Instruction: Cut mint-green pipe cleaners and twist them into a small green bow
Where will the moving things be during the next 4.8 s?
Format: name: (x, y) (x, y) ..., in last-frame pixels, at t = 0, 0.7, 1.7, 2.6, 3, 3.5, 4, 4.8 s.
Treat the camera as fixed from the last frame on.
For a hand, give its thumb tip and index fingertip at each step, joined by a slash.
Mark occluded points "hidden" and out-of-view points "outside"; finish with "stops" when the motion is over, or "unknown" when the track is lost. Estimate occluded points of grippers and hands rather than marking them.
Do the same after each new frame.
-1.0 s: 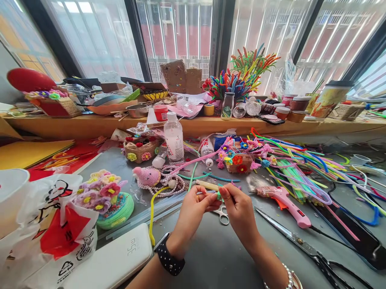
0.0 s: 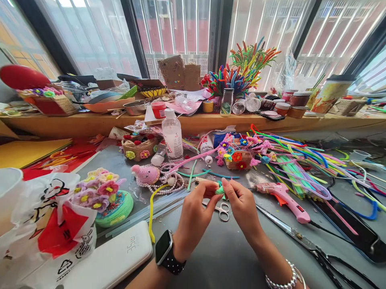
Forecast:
left hand: (220, 195)/(219, 189) (216, 188)/(212, 182) (216, 185)/(216, 190) (217, 189)/(217, 188) (217, 189)/(218, 186) (220, 190)/(222, 187) (220, 190)/(220, 190) (221, 194)/(219, 193)
right hand: (224, 182)/(228, 199) (225, 182)/(223, 189) (230, 199)/(228, 198) (222, 191)/(221, 180) (220, 188)/(220, 182) (221, 186)/(221, 189) (221, 187)/(226, 191) (220, 185)/(225, 198)

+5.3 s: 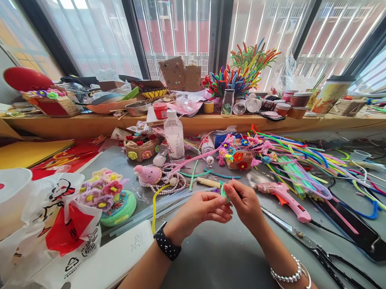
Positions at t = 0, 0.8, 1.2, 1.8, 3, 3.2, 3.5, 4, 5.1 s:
mint-green pipe cleaner bow: (223, 190) (228, 193) (219, 181) (217, 181) (222, 188) (223, 189) (227, 193) (221, 190) (219, 185)
left hand: (227, 198)/(230, 208) (228, 201)/(228, 210) (222, 188)/(220, 198) (219, 187)/(219, 196) (229, 200)/(230, 208) (227, 199)/(231, 209) (228, 201)/(229, 213) (227, 196)/(224, 191) (218, 185)/(217, 180)
right hand: (225, 186)/(231, 201) (242, 176)/(241, 197) (245, 191)/(245, 194) (235, 203)/(236, 202) (224, 194)/(222, 189) (224, 194)/(223, 190) (228, 186)/(221, 184) (223, 187)/(222, 186) (226, 185)/(223, 183)

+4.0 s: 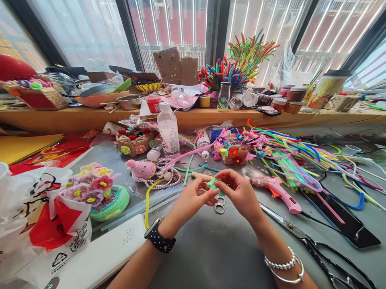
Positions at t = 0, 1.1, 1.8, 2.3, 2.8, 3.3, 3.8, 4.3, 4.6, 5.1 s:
mint-green pipe cleaner bow: (214, 185) (212, 180) (210, 179) (212, 181) (214, 185) (215, 185) (210, 177) (211, 177) (210, 176) (207, 175)
left hand: (220, 190)/(217, 185) (210, 180)/(210, 175) (212, 182)/(206, 177) (212, 182)/(210, 179) (212, 184)/(211, 184) (214, 184)/(217, 182) (208, 180)/(209, 178) (209, 180)/(210, 180) (208, 179)/(208, 179) (205, 179)/(206, 177)
right hand: (216, 182)/(215, 180) (218, 179)/(216, 177) (215, 181)/(214, 171) (217, 179)/(216, 178) (218, 181)/(216, 179) (217, 181)/(215, 179) (216, 181)/(216, 176) (218, 179)/(222, 179) (218, 177)/(221, 176) (213, 180)/(215, 185)

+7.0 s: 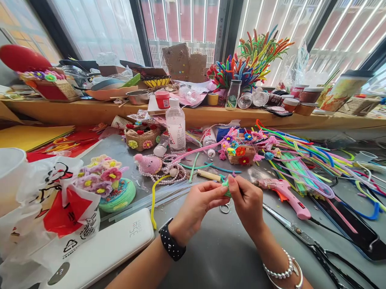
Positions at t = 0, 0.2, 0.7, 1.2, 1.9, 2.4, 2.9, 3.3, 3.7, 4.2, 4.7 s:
mint-green pipe cleaner bow: (226, 185) (224, 180) (225, 179) (224, 180) (229, 192) (228, 190) (224, 182) (226, 180) (221, 184) (217, 181) (214, 179)
left hand: (227, 188)/(227, 191) (221, 182)/(223, 183) (223, 183)/(224, 184) (221, 181)/(224, 182) (227, 192)/(226, 196) (226, 189)/(225, 190) (223, 183)/(225, 183) (222, 182)/(227, 180) (221, 183)/(222, 180) (215, 176)/(207, 167) (213, 174)/(205, 168)
right hand: (229, 179)/(236, 197) (232, 176)/(234, 193) (227, 181)/(230, 196) (230, 181)/(229, 197) (232, 179)/(236, 194) (232, 176)/(234, 191) (227, 179)/(233, 194) (230, 179)/(233, 193) (229, 178)/(227, 183) (222, 181)/(221, 185) (221, 180)/(221, 184)

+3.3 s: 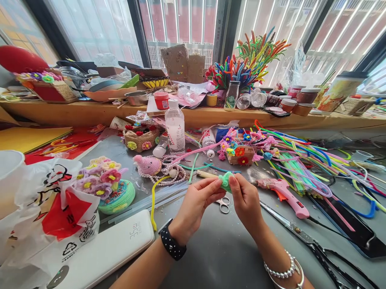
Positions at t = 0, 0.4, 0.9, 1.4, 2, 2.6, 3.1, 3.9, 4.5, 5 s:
mint-green pipe cleaner bow: (226, 181) (221, 184) (216, 181) (214, 180) (214, 184) (218, 179) (218, 177) (217, 176) (219, 182) (219, 180)
left hand: (222, 182)/(227, 180) (221, 184)/(222, 181) (214, 177)/(207, 168) (213, 174)/(205, 168) (216, 179)/(205, 172) (220, 184)/(217, 171) (217, 181)/(219, 175) (221, 182)/(221, 173) (222, 184)/(223, 176) (222, 183)/(224, 175)
right hand: (230, 179)/(233, 194) (228, 179)/(227, 183) (222, 182)/(221, 186) (221, 181)/(221, 185) (218, 183)/(218, 183) (221, 179)/(222, 178) (225, 177)/(225, 176) (221, 178)/(221, 177) (225, 177)/(224, 180) (224, 177)/(222, 179)

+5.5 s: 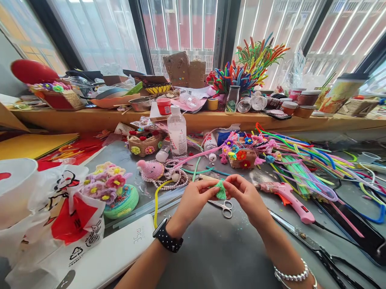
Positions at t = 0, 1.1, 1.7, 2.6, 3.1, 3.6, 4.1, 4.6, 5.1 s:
mint-green pipe cleaner bow: (221, 189) (222, 178) (220, 181) (220, 184) (223, 185) (222, 184) (222, 182) (221, 184) (225, 181)
left hand: (224, 188)/(228, 182) (223, 185)/(220, 170) (220, 182)/(220, 181) (219, 182)/(222, 182) (223, 185)/(224, 184) (223, 184)/(223, 184) (220, 180)/(221, 177) (220, 181)/(219, 179) (224, 187)/(221, 181)
right hand: (224, 183)/(224, 185) (230, 179)/(228, 180) (228, 180)/(227, 181) (227, 182)/(227, 181) (232, 179)/(231, 182) (229, 181)/(226, 179) (230, 180)/(225, 183) (228, 181)/(224, 185) (232, 179)/(227, 181)

